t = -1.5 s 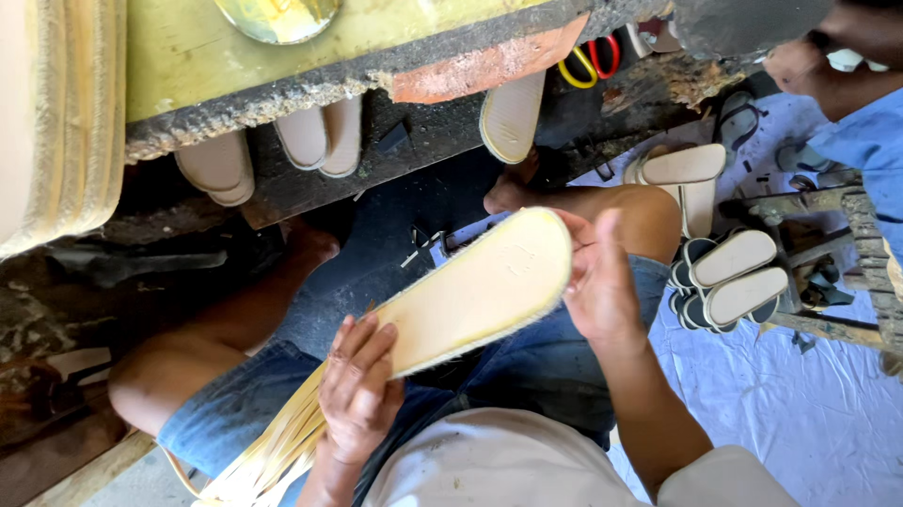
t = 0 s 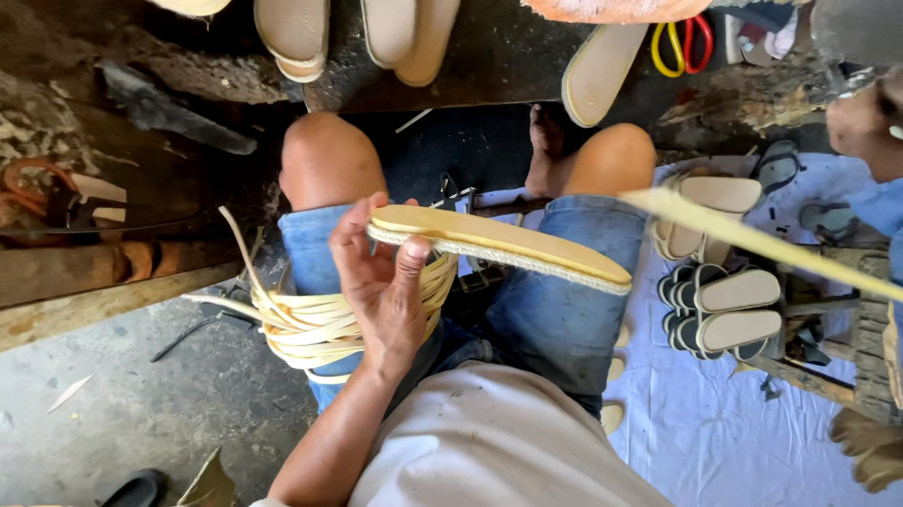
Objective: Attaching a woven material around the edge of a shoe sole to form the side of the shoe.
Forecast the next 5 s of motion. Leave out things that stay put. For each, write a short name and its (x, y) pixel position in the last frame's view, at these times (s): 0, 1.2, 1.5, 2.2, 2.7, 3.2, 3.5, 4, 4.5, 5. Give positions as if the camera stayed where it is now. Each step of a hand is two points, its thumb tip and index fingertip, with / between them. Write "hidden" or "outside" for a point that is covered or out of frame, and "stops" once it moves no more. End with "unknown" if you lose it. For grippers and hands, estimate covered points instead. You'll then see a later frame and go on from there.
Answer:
beige shoe sole with woven edge: (499, 246) (470, 252) (466, 250) (461, 250) (454, 247) (449, 249) (445, 248) (445, 249) (448, 247) (457, 249)
long cream edging strip: (769, 245) (574, 220) (506, 257) (664, 199) (505, 229) (497, 234) (492, 234) (495, 239) (503, 230) (466, 243)
left hand: (418, 248)/(369, 211) (443, 269)/(427, 264) (433, 270)/(398, 246) (432, 262)/(430, 253) (426, 272)/(397, 242) (434, 267)/(403, 241) (431, 266)/(402, 241) (432, 266)/(406, 241) (433, 260)/(428, 256) (431, 258)/(431, 253)
right hand: (848, 106)/(841, 126) (535, 287)/(575, 198) (520, 271)/(508, 222) (661, 100)/(656, 84) (460, 240)/(450, 237) (450, 245)/(442, 244) (446, 245)/(437, 242) (453, 249)/(434, 247) (458, 238)/(448, 237) (473, 237)/(460, 240)

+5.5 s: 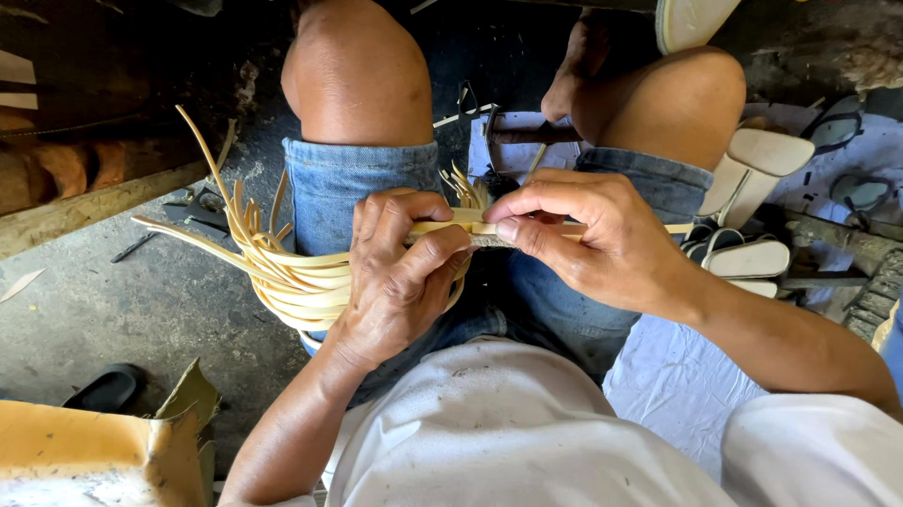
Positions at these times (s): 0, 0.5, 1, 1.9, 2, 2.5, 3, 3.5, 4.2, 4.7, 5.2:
long cream edging strip: (567, 230) (557, 231) (559, 233) (559, 239) (562, 239) (559, 244) (558, 240) (559, 240) (551, 241) stops
left hand: (460, 237)/(465, 238) (460, 239)/(438, 219) (459, 241)/(435, 216) (463, 239)/(440, 210) (461, 240)/(437, 213) (489, 251)/(468, 213) (494, 253)/(485, 231) (489, 249)/(484, 239) (483, 251)/(493, 237) (482, 251)/(486, 239) (496, 247)/(503, 243)
right hand: (502, 225)/(488, 224) (503, 228)/(479, 223) (497, 231)/(477, 226) (487, 235)/(488, 227) (503, 238)/(479, 223) (521, 249)/(500, 237) (516, 235)/(502, 225) (519, 238)/(500, 229) (516, 233)/(499, 240) (526, 229)/(516, 228) (537, 236)/(518, 230)

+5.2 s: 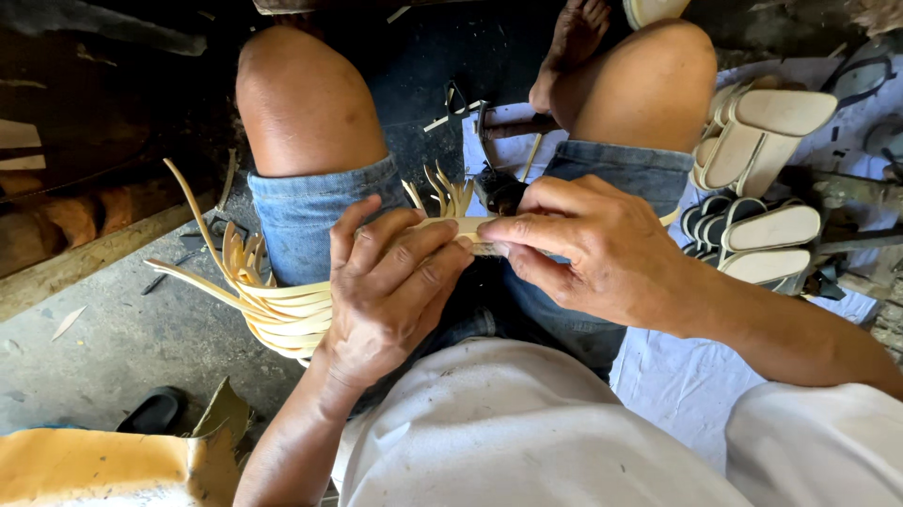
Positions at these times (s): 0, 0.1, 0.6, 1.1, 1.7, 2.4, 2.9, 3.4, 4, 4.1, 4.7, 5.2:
beige shoe sole with woven edge: (474, 234) (478, 233) (478, 232) (471, 234) (487, 232) (503, 233) (495, 235) (493, 235) (496, 232) (496, 232) (490, 237) (503, 233)
long cream edging strip: (515, 238) (518, 239) (516, 238) (505, 238) (516, 240) (533, 242) (524, 242) (526, 251) (527, 246) (528, 245) (514, 253) (525, 228)
left hand: (462, 256)/(467, 251) (458, 259)/(465, 250) (463, 258)/(465, 250) (458, 259)/(465, 251) (484, 257)/(491, 250) (488, 257)/(495, 249) (492, 256)/(465, 229) (505, 264)/(511, 260) (507, 262)/(510, 258) (506, 261)/(510, 258) (487, 259)/(461, 238) (484, 248)/(498, 231)
right hand: (506, 239)/(486, 236) (511, 237)/(495, 228) (512, 243)/(488, 230) (520, 235)/(490, 234) (518, 248)/(493, 239) (542, 240)/(514, 238) (547, 243)/(515, 234) (543, 250)/(520, 242) (538, 244)/(528, 242) (541, 238)/(522, 234) (538, 254)/(519, 249) (524, 238)/(492, 231)

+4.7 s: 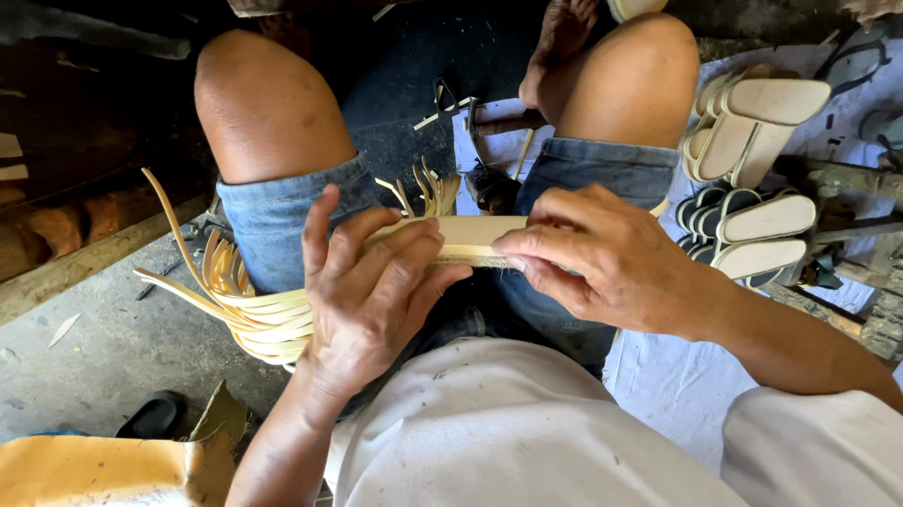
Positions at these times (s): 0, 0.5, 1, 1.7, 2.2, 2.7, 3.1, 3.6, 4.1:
beige shoe sole with woven edge: (470, 238) (483, 234) (485, 237) (487, 236) (494, 236) (489, 236) (485, 245) (484, 253) (444, 295)
long cream edging strip: (494, 253) (504, 228) (523, 245) (525, 244) (539, 249) (543, 241) (513, 256) (518, 266) (518, 314)
left hand: (466, 261)/(440, 240) (463, 250)/(477, 233) (493, 260)/(502, 256) (491, 252)/(505, 246) (525, 260)/(523, 258) (520, 254)/(522, 250) (445, 270)/(443, 265) (443, 278)/(441, 273) (486, 327)/(488, 321)
right hand: (520, 254)/(501, 249) (504, 238)/(471, 232) (549, 250)/(531, 233) (539, 249)/(529, 240) (555, 249)/(546, 242) (535, 288)/(526, 241) (542, 261)/(524, 257) (529, 267)/(520, 270) (507, 322)/(531, 299)

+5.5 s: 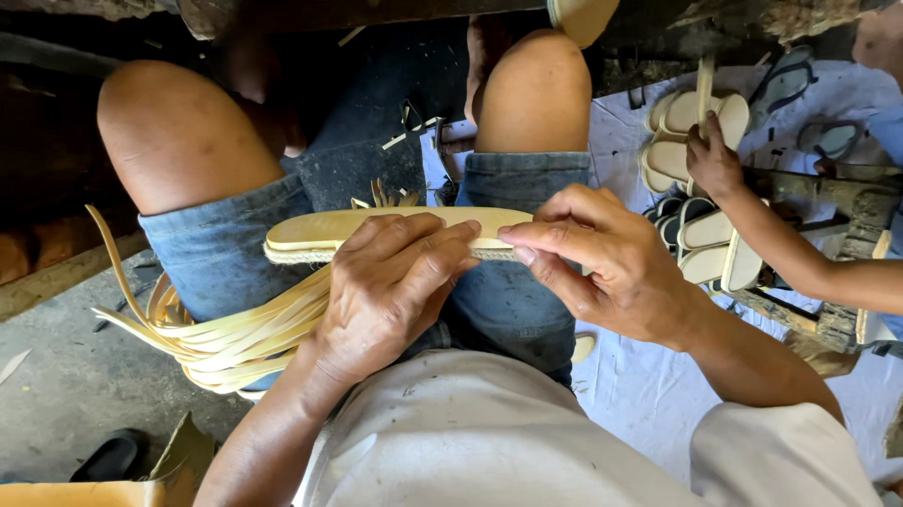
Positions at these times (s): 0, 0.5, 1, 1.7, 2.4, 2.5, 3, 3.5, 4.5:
beige shoe sole with woven edge: (423, 228) (428, 228) (426, 227) (427, 225) (439, 225) (437, 224) (440, 223) (444, 223) (456, 221)
long cream edging strip: (497, 244) (496, 241) (494, 239) (496, 235) (508, 236) (510, 234) (512, 233) (508, 230) (533, 245)
left hand: (470, 258)/(473, 235) (469, 258)/(467, 238) (468, 254)/(468, 231) (464, 254)/(485, 238) (483, 257)/(493, 248) (483, 255)/(495, 246) (483, 251)/(497, 241) (451, 242)/(454, 238) (504, 253)/(521, 259)
right hand: (526, 251)/(503, 233) (528, 244)/(493, 231) (530, 240)/(497, 230) (528, 239)/(499, 229) (541, 240)/(514, 226) (541, 239)/(516, 225) (542, 241)/(518, 227) (536, 237)/(517, 221) (555, 254)/(538, 235)

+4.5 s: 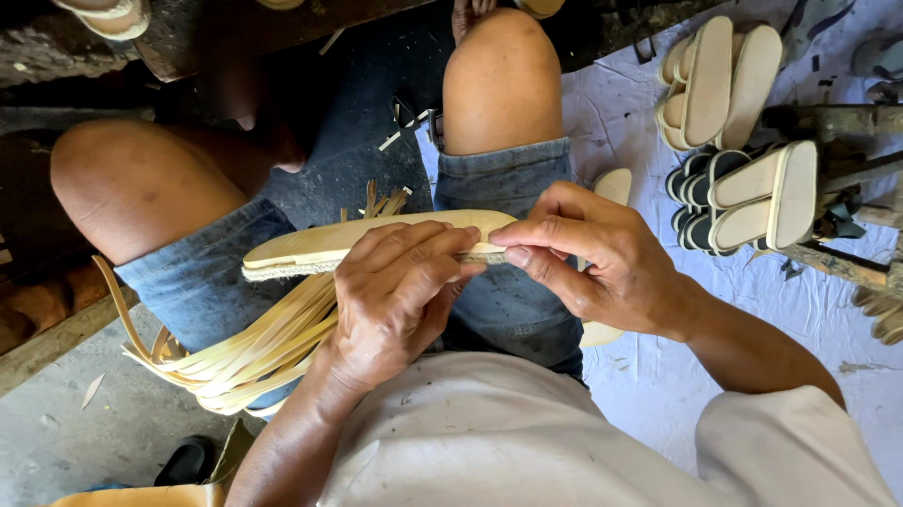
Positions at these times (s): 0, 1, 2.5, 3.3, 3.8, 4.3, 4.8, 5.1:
beige shoe sole with woven edge: (402, 235) (406, 237) (303, 250) (313, 253) (323, 273) (321, 274) (354, 286) (367, 288)
long cream edging strip: (487, 249) (477, 236) (426, 304) (416, 305) (420, 319) (425, 322) (438, 311) (457, 322)
left hand: (453, 263)/(472, 266) (438, 251)/(418, 231) (423, 310)/(411, 298) (422, 316)/(406, 297) (435, 326)/(406, 301) (430, 335)/(417, 312) (442, 340)/(413, 308) (412, 335)/(431, 309)
right hand: (516, 254)/(494, 237) (494, 255)/(478, 243) (428, 346)/(437, 289) (437, 329)/(408, 297) (424, 352)/(406, 303) (450, 336)/(418, 311) (443, 336)/(431, 300) (447, 340)/(442, 303)

